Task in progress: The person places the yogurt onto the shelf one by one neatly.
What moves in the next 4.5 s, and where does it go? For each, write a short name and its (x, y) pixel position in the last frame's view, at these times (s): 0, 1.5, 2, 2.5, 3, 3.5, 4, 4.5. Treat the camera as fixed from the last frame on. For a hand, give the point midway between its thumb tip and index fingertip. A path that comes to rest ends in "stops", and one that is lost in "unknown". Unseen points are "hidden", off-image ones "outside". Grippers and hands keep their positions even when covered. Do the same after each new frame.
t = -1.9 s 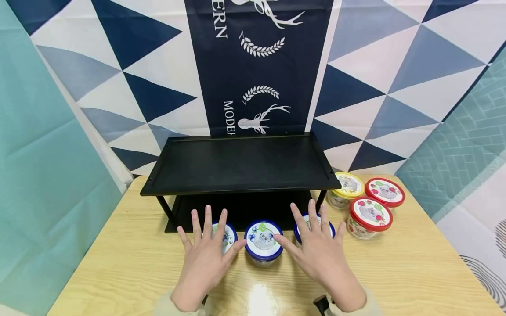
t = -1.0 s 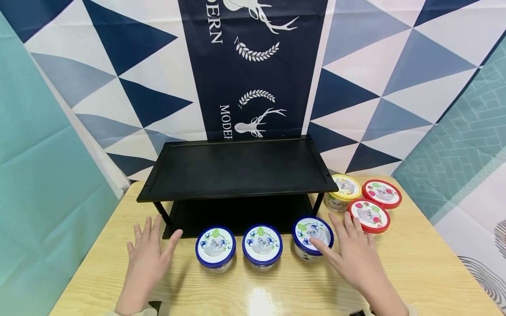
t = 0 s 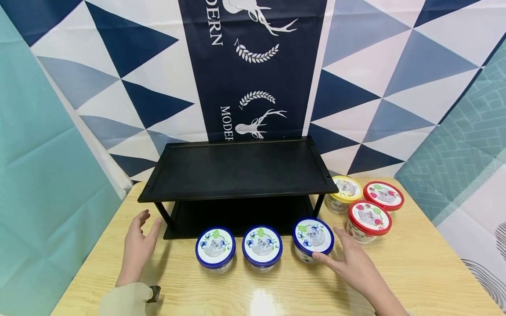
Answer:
left hand: (161, 213) (164, 203) (165, 200) (170, 197) (173, 198) (170, 202) stops
right hand: (332, 240) (328, 245) (325, 246) (322, 244) (322, 243) (322, 242) (322, 241) (328, 240)

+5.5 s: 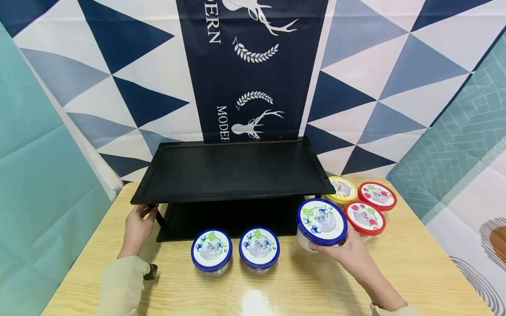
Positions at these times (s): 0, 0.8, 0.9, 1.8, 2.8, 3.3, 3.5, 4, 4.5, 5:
blue-lidded yogurt cup: (321, 225) (318, 214) (317, 213) (310, 200) (309, 180) (304, 169) (300, 166) (286, 163) (268, 160) (257, 158)
right hand: (329, 223) (328, 212) (327, 211) (320, 197) (318, 177) (312, 166) (308, 163) (294, 160) (279, 154) (267, 154)

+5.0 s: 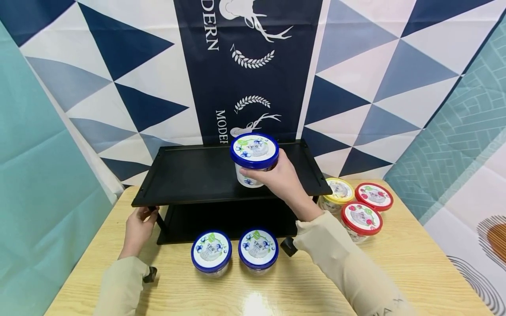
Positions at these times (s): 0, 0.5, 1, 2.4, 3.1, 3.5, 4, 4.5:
blue-lidded yogurt cup: (255, 160) (244, 161) (236, 162) (210, 162) (200, 163) (196, 164) (192, 165) (190, 166)
right hand: (265, 156) (255, 158) (247, 159) (222, 158) (213, 159) unknown

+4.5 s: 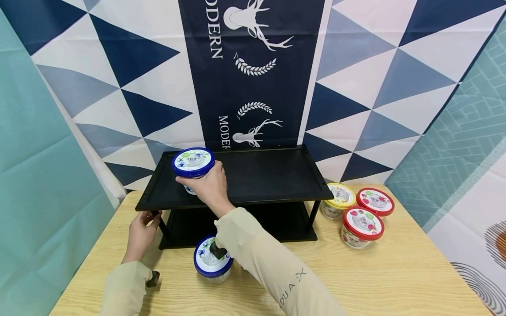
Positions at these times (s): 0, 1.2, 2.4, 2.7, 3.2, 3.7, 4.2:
right hand: (206, 167) (205, 168) (211, 170) (223, 170) (252, 174) (281, 178) (302, 194)

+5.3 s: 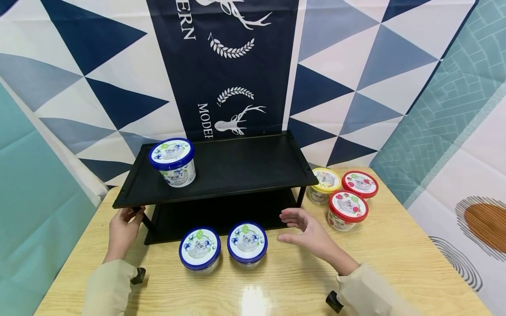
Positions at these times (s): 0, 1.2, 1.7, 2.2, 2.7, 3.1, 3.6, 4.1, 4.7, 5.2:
right hand: (289, 223) (275, 243) (270, 246) (265, 249) (262, 249) (259, 246) stops

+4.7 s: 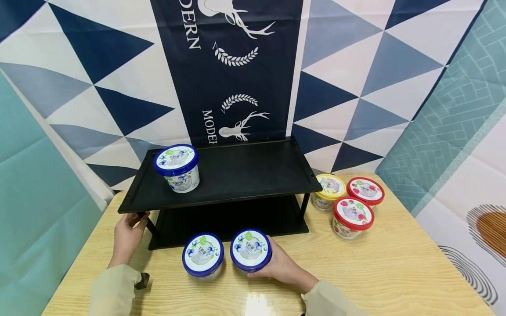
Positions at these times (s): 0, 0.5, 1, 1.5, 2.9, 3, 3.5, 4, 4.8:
blue-lidded yogurt cup: (251, 251) (253, 250) (257, 245) (258, 242) (260, 232) (260, 231) (259, 223) (256, 218) (257, 214)
right hand: (259, 252) (261, 250) (266, 245) (266, 241) (269, 231) (269, 230) (268, 223) (265, 218) (266, 212)

